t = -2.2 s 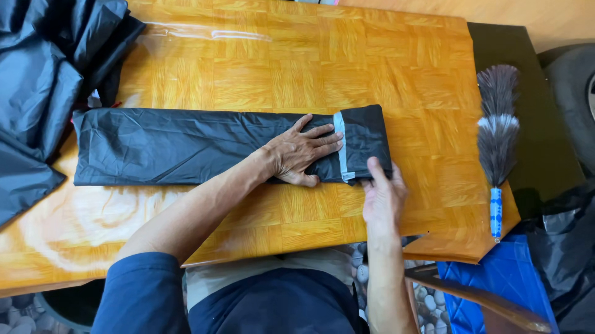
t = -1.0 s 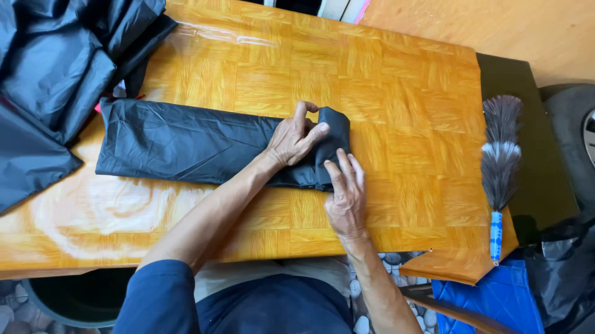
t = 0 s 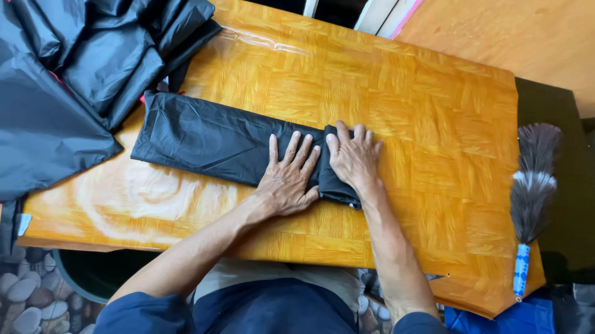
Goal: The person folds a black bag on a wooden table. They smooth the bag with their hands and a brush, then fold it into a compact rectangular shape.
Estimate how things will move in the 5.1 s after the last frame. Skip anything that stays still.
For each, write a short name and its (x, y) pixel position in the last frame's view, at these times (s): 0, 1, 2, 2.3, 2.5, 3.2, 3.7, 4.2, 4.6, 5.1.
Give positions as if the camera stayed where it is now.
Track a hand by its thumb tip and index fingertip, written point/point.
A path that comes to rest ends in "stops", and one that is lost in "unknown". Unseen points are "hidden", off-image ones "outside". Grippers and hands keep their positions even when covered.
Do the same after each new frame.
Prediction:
black folded bag with red trim: (249, 148) (318, 149) (319, 148) (316, 149) (314, 148) (311, 148) (313, 149) stops
left hand: (321, 189)/(320, 151) (339, 149)/(327, 109) (378, 155)/(387, 153) (382, 175)/(390, 152) (378, 177)/(388, 152) (376, 180)/(388, 149) (375, 181)/(387, 149) (362, 189)/(361, 145) (355, 184)/(363, 152) (371, 189)/(373, 167)
right hand: (330, 137)/(336, 123) (376, 142)/(388, 128) (387, 143)/(413, 126) (391, 148)/(408, 128) (410, 137)/(410, 129) (386, 140)/(386, 133) (390, 145)/(398, 130) (382, 150)/(391, 134) (382, 149)/(391, 133) (384, 149)/(398, 131)

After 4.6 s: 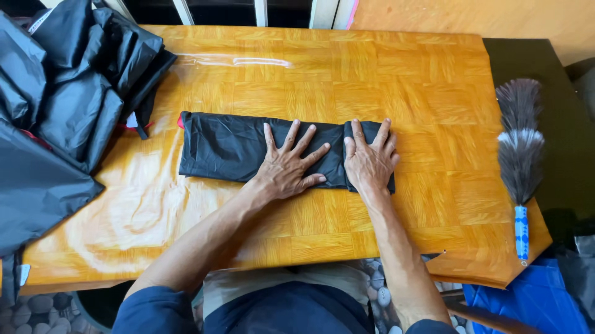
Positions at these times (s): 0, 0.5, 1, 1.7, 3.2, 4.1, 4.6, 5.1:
black folded bag with red trim: (286, 151) (285, 153) (286, 153) (283, 151) (313, 146) (326, 151) stops
left hand: (326, 179)/(329, 146) (345, 180)/(344, 158) (346, 179)/(350, 153) (290, 187)/(274, 174) (279, 156)/(278, 155) (344, 153)/(325, 150) (347, 162)/(349, 126) (341, 174)/(351, 135)
right hand: (347, 139)/(355, 121) (351, 139)/(362, 118) (352, 142)/(362, 122) (346, 135)/(350, 120) (345, 137)/(351, 123) (352, 151)/(355, 134) (351, 136)/(365, 126) (364, 127)/(370, 120)

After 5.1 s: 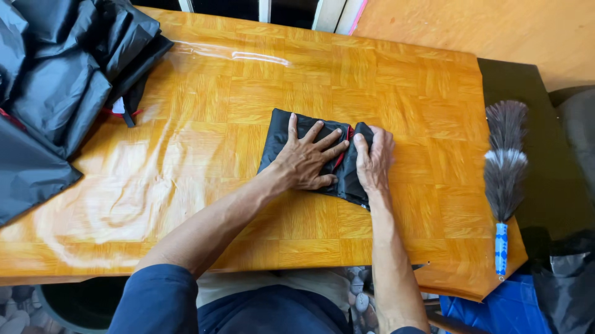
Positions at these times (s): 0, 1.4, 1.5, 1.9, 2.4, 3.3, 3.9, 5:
black folded bag with red trim: (321, 156) (320, 157) (318, 156) (318, 156) (322, 156) (302, 147) (285, 145) (287, 146)
left hand: (335, 179)/(348, 141) (334, 181)/(341, 141) (335, 186)/(340, 141) (335, 217)/(342, 131) (340, 177)/(343, 140) (305, 137)/(304, 122) (276, 125)/(282, 118) (289, 126)/(279, 115)
right hand: (361, 134)/(367, 128) (354, 133)/(352, 121) (354, 133)/(352, 121) (346, 136)/(350, 122) (353, 143)/(388, 118) (302, 135)/(334, 110) (282, 138)/(291, 113) (309, 133)/(321, 133)

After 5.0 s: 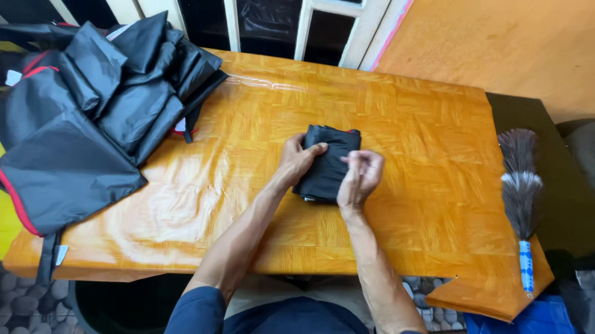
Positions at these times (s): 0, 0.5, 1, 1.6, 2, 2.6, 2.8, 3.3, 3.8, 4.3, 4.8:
black folded bag with red trim: (327, 164) (353, 161) (351, 159) (348, 159) (347, 159) (344, 159) (336, 159) (339, 161) stops
left hand: (330, 147)/(319, 139) (340, 164)/(331, 132) (355, 177)/(333, 149) (350, 173)/(327, 147) (351, 175)/(327, 150) (349, 172)/(324, 150) (345, 169)/(323, 151) (353, 181)/(333, 142) (345, 173)/(329, 147) (344, 171)/(330, 146) (342, 167)/(331, 146)
right hand: (349, 152)/(359, 153) (348, 164)/(370, 145) (355, 165)/(385, 151) (351, 164)/(373, 154) (360, 158)/(372, 164) (354, 155)/(363, 156) (327, 156)/(348, 123) (322, 158)/(351, 145) (310, 151)/(334, 141) (326, 167)/(343, 152) (321, 160)/(340, 156)

